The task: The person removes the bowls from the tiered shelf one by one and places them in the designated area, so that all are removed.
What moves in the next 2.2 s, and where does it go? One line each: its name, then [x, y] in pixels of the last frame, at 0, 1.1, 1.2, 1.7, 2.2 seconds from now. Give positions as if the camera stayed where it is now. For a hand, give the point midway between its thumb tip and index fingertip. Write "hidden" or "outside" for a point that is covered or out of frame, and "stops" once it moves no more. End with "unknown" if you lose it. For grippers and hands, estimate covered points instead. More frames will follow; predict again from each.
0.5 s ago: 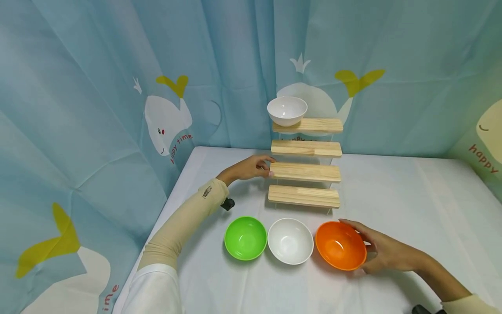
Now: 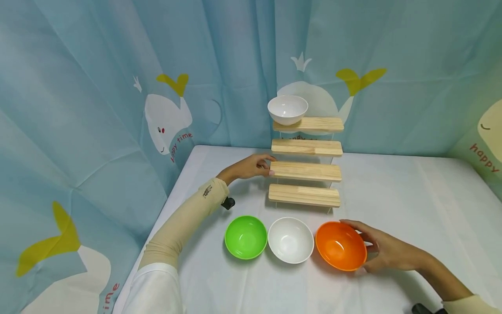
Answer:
right hand: [358, 244] [378, 189] [379, 177] [350, 131] [323, 107]

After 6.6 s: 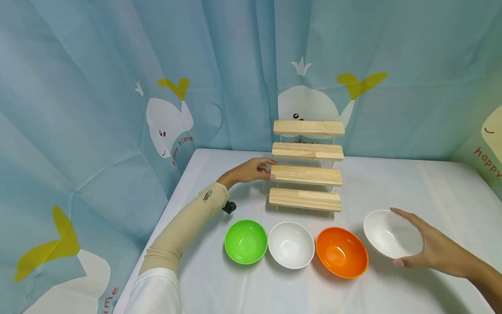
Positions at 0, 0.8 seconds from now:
white bowl: [392, 235] [398, 255]
right hand: [403, 234] [408, 254]

